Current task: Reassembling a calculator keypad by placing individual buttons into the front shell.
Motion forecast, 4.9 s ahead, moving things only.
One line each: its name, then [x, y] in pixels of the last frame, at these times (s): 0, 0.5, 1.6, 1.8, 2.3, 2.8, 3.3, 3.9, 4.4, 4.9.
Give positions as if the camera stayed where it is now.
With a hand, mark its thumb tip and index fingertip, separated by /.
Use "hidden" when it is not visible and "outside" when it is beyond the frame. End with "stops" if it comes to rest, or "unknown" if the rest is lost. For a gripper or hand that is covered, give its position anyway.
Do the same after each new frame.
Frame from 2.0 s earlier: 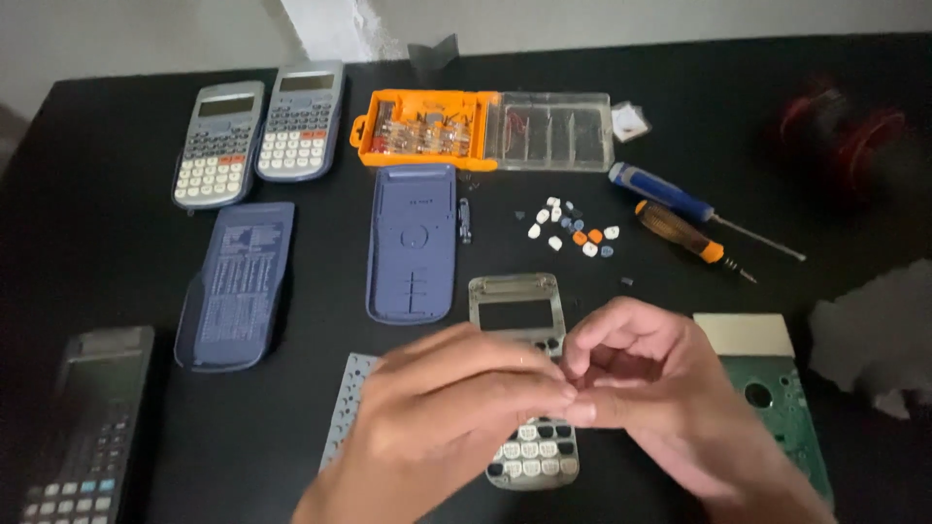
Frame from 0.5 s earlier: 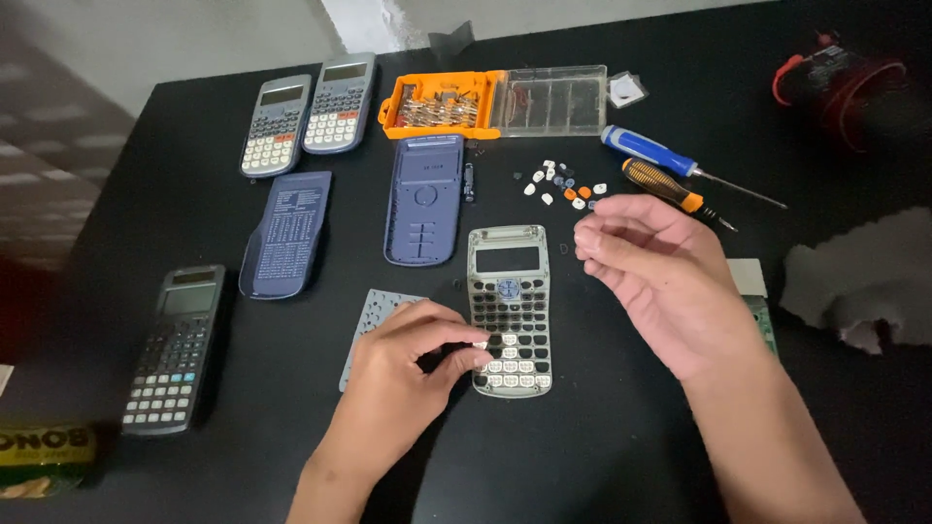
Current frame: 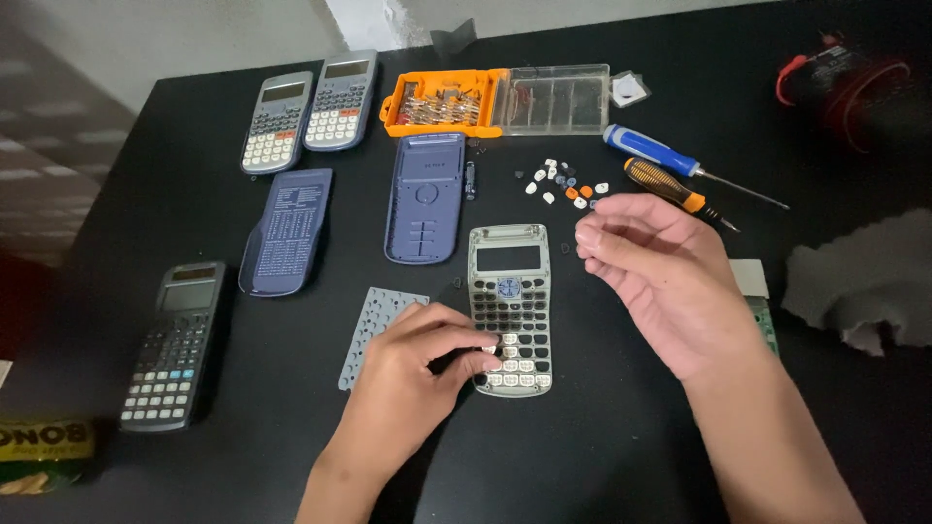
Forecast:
orange DEL button: [571, 192] [571, 192] [586, 190] [589, 190] [568, 213] [541, 242] [548, 248] [502, 299] [475, 312] [414, 320]
white calculator button: [580, 202] [580, 202] [580, 202] [593, 226] hidden hidden hidden hidden hidden hidden
left hand: [495, 362]/[499, 342] [499, 367]/[501, 342] [509, 294]/[511, 262] [503, 224]/[509, 200] [480, 238]/[504, 223] [535, 248]/[539, 224] [544, 252]/[539, 237] [498, 312]/[520, 290] [471, 320]/[480, 315] [410, 323]/[411, 299]
right hand: [584, 239]/[588, 208] [583, 239]/[586, 208] [584, 231]/[578, 189] [586, 234]/[585, 207] [583, 236]/[574, 213] [550, 250]/[570, 215] [562, 257]/[572, 223] [578, 229]/[579, 213] [584, 233]/[573, 223] [579, 235]/[574, 222]

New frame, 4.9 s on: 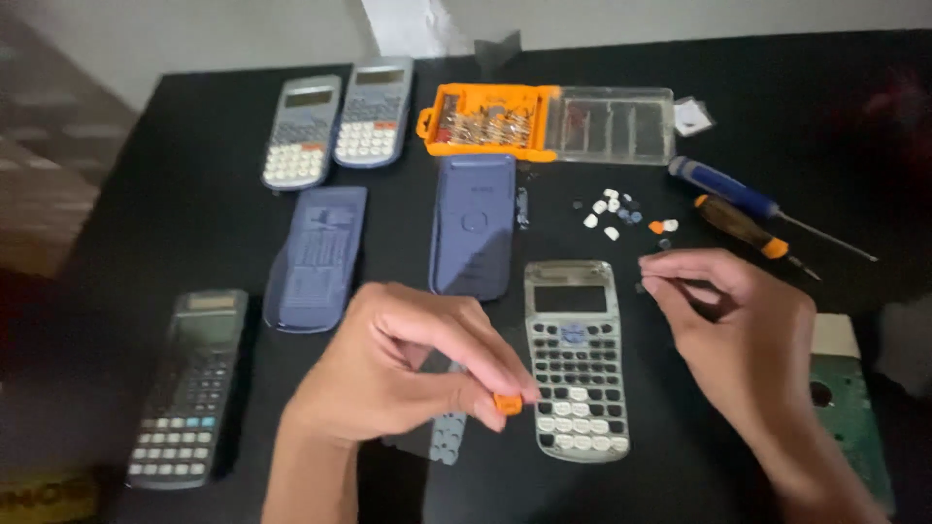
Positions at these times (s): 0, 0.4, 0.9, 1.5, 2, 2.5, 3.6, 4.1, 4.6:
orange DEL button: [508, 403] [503, 404] [543, 382] [563, 392] stops
white calculator button: hidden hidden hidden hidden [657, 283] [584, 242] hidden [555, 275] [544, 403]
white calculator button: [670, 224] [670, 224] [670, 224] [670, 224] [670, 224] [670, 224] [670, 224] [677, 240] [684, 256]
left hand: [510, 411]/[512, 383] [499, 412]/[501, 384] [545, 394]/[557, 384] [565, 407]/[574, 396] [571, 393]/[574, 389] [570, 374]/[576, 364] [552, 251]/[566, 248] [554, 286]/[581, 267] [502, 408]/[530, 392]
right hand: [648, 281]/[643, 265] [643, 285]/[644, 265] [642, 285]/[641, 263] [647, 277]/[645, 261] [672, 272]/[655, 256] [654, 285]/[646, 243] [712, 266]/[694, 246] [665, 263]/[664, 213] [714, 266]/[684, 242]

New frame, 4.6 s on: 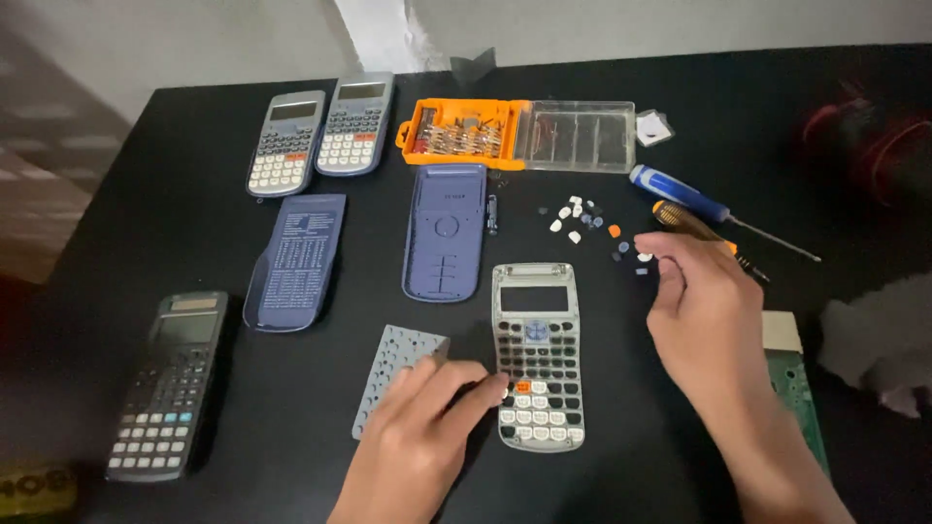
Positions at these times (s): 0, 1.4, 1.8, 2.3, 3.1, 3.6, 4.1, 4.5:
white calculator button: [644, 256] [579, 297] [591, 320] [566, 373] [556, 399] stops
white calculator button: [574, 236] [574, 236] [574, 236] [574, 236] [574, 236] [574, 236] [593, 259] [586, 282]
left hand: [470, 399]/[495, 383] [555, 308]/[575, 295] [589, 327]/[585, 326] [518, 279]/[518, 290] [572, 360]/[562, 363] [564, 403]/[563, 420] [564, 355]/[573, 362] [556, 339]/[555, 353]
right hand: [671, 265]/[643, 242] [576, 312]/[591, 267] [596, 329]/[598, 284] [566, 384]/[563, 353] [594, 334]/[592, 311] [607, 280]/[621, 219] [602, 278]/[594, 241] [599, 291]/[587, 267]

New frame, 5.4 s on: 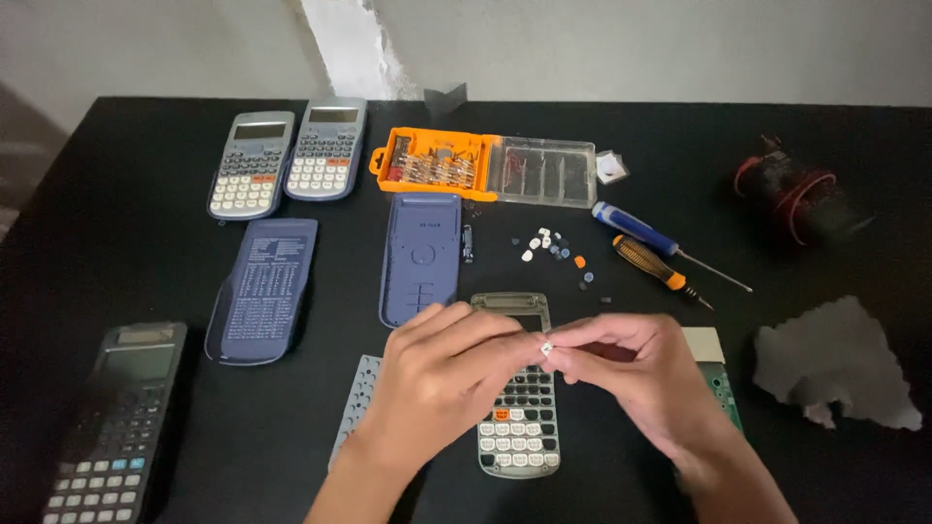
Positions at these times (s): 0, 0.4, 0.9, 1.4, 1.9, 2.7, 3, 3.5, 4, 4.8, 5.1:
white calculator button: [546, 348] [552, 422] stops
white calculator button: [527, 255] [527, 255] [527, 255] [527, 255] [527, 249] hidden hidden hidden [581, 365] hidden hidden
white calculator button: [534, 243] [534, 243] [534, 243] [534, 243] [534, 243] [534, 243] [542, 250] hidden hidden [631, 328] [630, 333]
left hand: [528, 343]/[540, 345] [512, 341]/[517, 332] [515, 360]/[531, 354] [502, 346]/[514, 348] [493, 332]/[502, 345] [477, 324]/[488, 340] [480, 322]/[491, 337] [516, 335]/[521, 312] [573, 358]/[577, 359] [569, 445]/[553, 441] [569, 445]/[548, 445]
right hand: [550, 359]/[542, 340] [551, 440]/[545, 427] [548, 425]/[544, 410] [560, 250]/[535, 234] [563, 260]/[530, 247] [586, 246]/[566, 223] [559, 260]/[548, 237] [565, 275]/[559, 274] [588, 358]/[568, 366] [620, 345]/[621, 316] [618, 349]/[622, 327]

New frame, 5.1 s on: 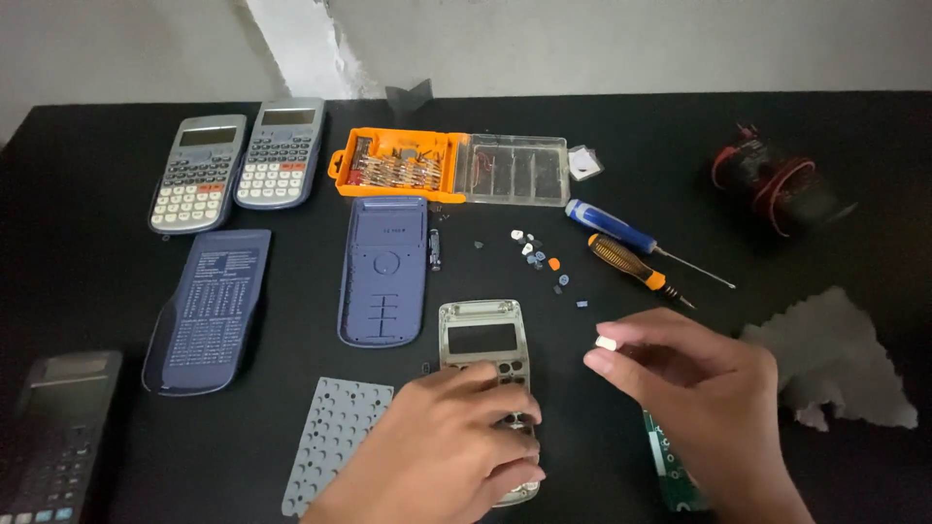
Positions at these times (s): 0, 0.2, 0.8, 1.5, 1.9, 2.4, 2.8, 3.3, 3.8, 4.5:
white calculator button: [606, 344] [606, 344] [617, 338] [596, 370] [472, 485] [460, 489] stops
left hand: [545, 469]/[524, 468] [545, 465]/[524, 472] [538, 466]/[529, 471] [536, 454]/[538, 435] [457, 361]/[469, 358] [457, 374]/[468, 382] [466, 379]/[472, 368] [464, 374]/[475, 364] [461, 372]/[467, 370] [458, 369]/[461, 371]
right hand: [595, 360]/[598, 336] [594, 365]/[594, 334] [607, 355]/[606, 325] [604, 370]/[597, 358] [473, 476]/[476, 473] [481, 453]/[468, 434] [601, 334]/[596, 306] [523, 258]/[528, 221] [533, 253]/[528, 228] [524, 250]/[522, 234]

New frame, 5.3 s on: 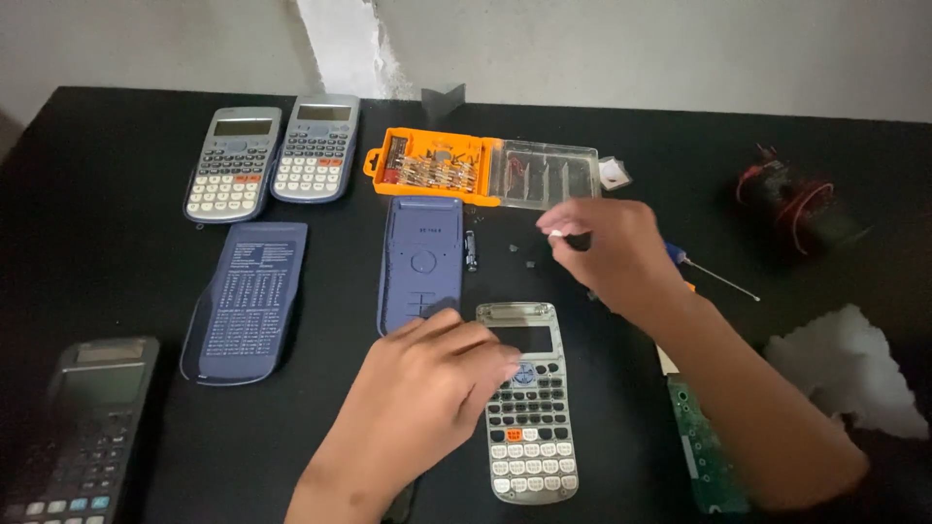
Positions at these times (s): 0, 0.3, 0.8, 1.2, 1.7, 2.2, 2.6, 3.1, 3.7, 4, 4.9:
white calculator button: [556, 233] [563, 299] [580, 368] [566, 417] [552, 420] [567, 427] stops
white calculator button: [556, 233] [566, 299] [589, 362] [641, 325] [598, 360] [602, 373] [611, 371] [584, 397] [548, 433] stops
left hand: [501, 367]/[505, 371] [536, 369]/[540, 337] [579, 376]/[585, 357] [558, 417]/[575, 419] [546, 425]/[563, 418] [565, 434]/[575, 432] [562, 440]/[577, 432] [535, 397]/[551, 375] [528, 393]/[547, 377] [549, 426]/[552, 373] [522, 386]/[537, 354]
right hand: [553, 243]/[542, 227] [561, 313]/[565, 294] [594, 370]/[603, 330] [635, 337]/[651, 301] [606, 370]/[595, 331] [608, 377]/[610, 341] [603, 380]/[609, 314] [571, 416]/[569, 357] [568, 416]/[559, 384] [551, 437]/[558, 405] [597, 293]/[598, 282]

